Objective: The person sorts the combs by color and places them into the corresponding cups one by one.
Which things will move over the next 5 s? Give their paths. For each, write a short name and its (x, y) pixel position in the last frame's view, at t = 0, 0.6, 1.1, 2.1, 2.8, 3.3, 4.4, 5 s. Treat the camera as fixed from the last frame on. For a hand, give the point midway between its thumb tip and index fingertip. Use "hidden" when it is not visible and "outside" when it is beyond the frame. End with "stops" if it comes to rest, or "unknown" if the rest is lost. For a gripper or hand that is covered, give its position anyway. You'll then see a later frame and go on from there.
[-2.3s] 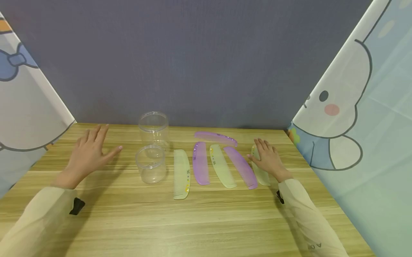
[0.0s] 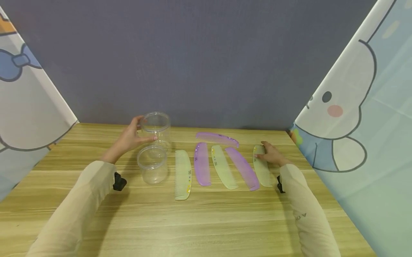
pale green comb: (262, 167) (261, 167) (262, 165) (262, 160) (261, 146) (252, 140) (221, 132) (202, 122)
right hand: (260, 150) (260, 149) (261, 146) (265, 139) (266, 124) (257, 118) (220, 111) (203, 101)

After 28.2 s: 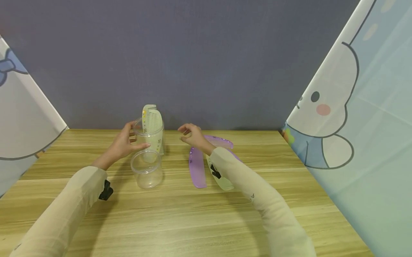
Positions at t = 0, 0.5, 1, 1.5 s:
right hand: (176, 135) (188, 145) (199, 151) (207, 152)

